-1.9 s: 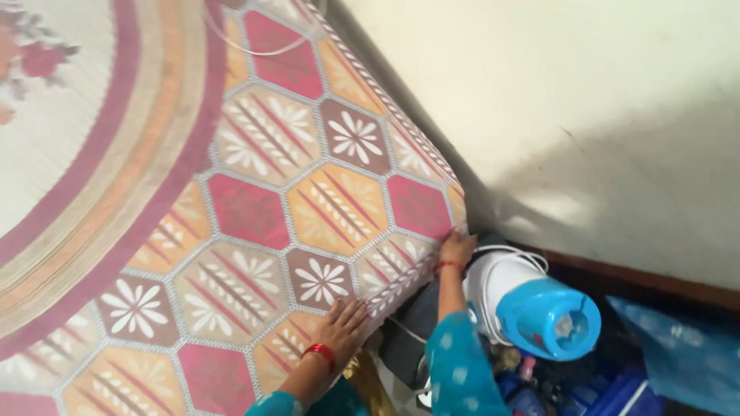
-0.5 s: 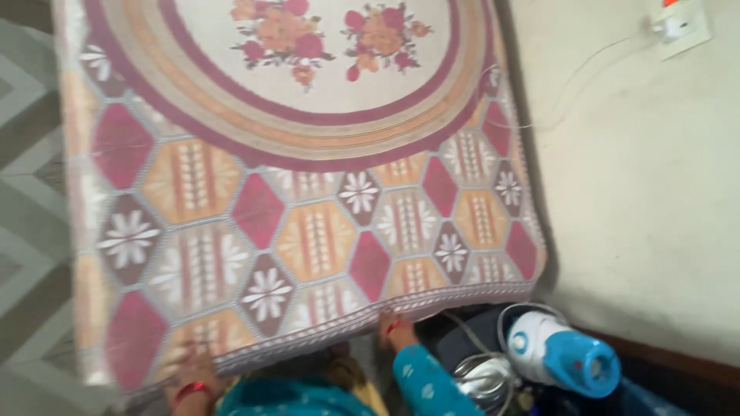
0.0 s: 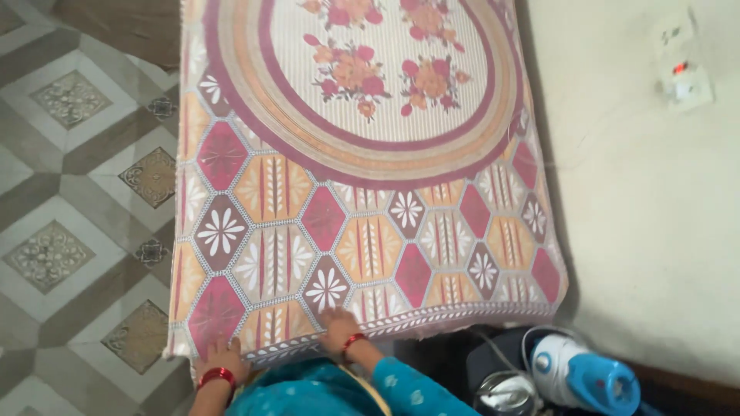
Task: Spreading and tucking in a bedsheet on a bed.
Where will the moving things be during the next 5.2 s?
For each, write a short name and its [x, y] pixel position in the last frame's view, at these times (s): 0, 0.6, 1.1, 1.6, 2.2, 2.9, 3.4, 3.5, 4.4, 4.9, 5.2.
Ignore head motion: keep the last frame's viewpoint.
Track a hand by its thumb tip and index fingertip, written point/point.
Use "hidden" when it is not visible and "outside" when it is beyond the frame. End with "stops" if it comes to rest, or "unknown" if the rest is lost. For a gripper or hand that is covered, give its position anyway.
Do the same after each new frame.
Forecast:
pink floral patterned bedsheet: [364, 168] [395, 129] stops
left hand: [256, 360]/[234, 334] [158, 324]/[148, 285] [118, 194]/[118, 141] [88, 53]/[103, 14] outside outside outside outside outside outside outside
right hand: [316, 335]/[323, 308] [208, 275]/[233, 245] [143, 197]/[181, 167] [164, 66]/[205, 50] outside outside outside outside outside outside outside

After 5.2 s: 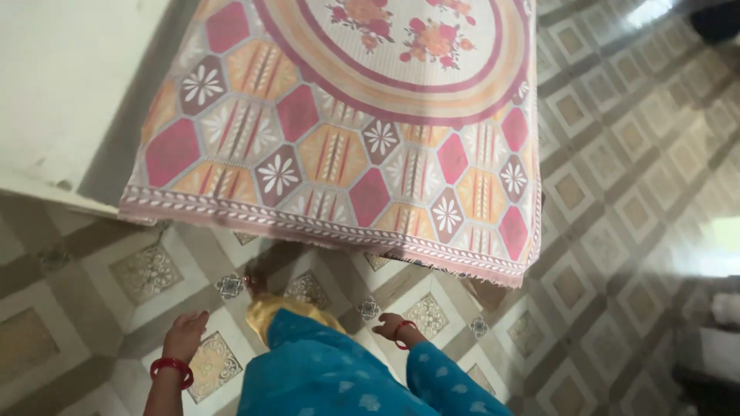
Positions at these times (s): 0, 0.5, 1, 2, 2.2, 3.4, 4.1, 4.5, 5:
pink floral patterned bedsheet: [353, 121] [353, 121] [325, 125] [305, 130] [306, 127] [315, 134] [365, 153] [369, 157] [374, 154]
left hand: [208, 316]/[203, 322] [181, 257]/[174, 260] [126, 202]/[142, 217] [138, 235]/[135, 241] [149, 217]/[154, 223] [138, 254]/[127, 257] [283, 266]/[285, 266] [282, 272]/[282, 273] [335, 205]/[330, 211]
right hand: [373, 333]/[380, 321] [321, 270]/[329, 263] [302, 253]/[307, 256] [286, 250]/[288, 251] [281, 241]/[277, 240] [276, 233]/[278, 252] [375, 272]/[374, 271] [374, 285]/[373, 288] [383, 236]/[380, 245]

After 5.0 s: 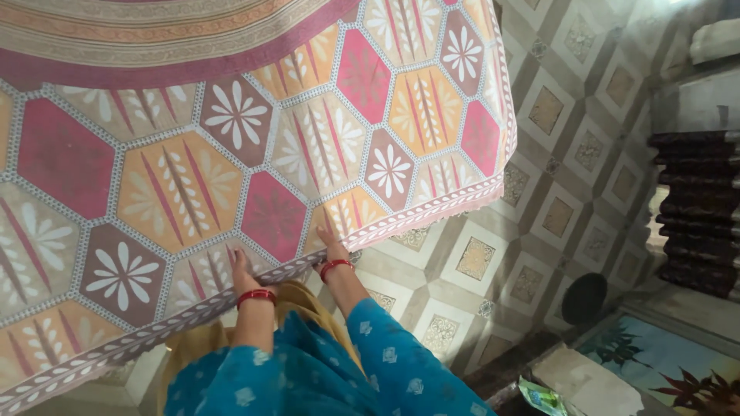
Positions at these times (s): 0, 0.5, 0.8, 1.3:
pink floral patterned bedsheet: [237, 156] [248, 158] [246, 156] [271, 151]
left hand: [234, 248]/[235, 245] [243, 279]/[246, 274] [247, 277]/[270, 296] [335, 253]/[333, 262]
right hand: [320, 227]/[322, 233] [330, 249]/[336, 246] [332, 251]/[331, 249] [401, 232]/[394, 232]

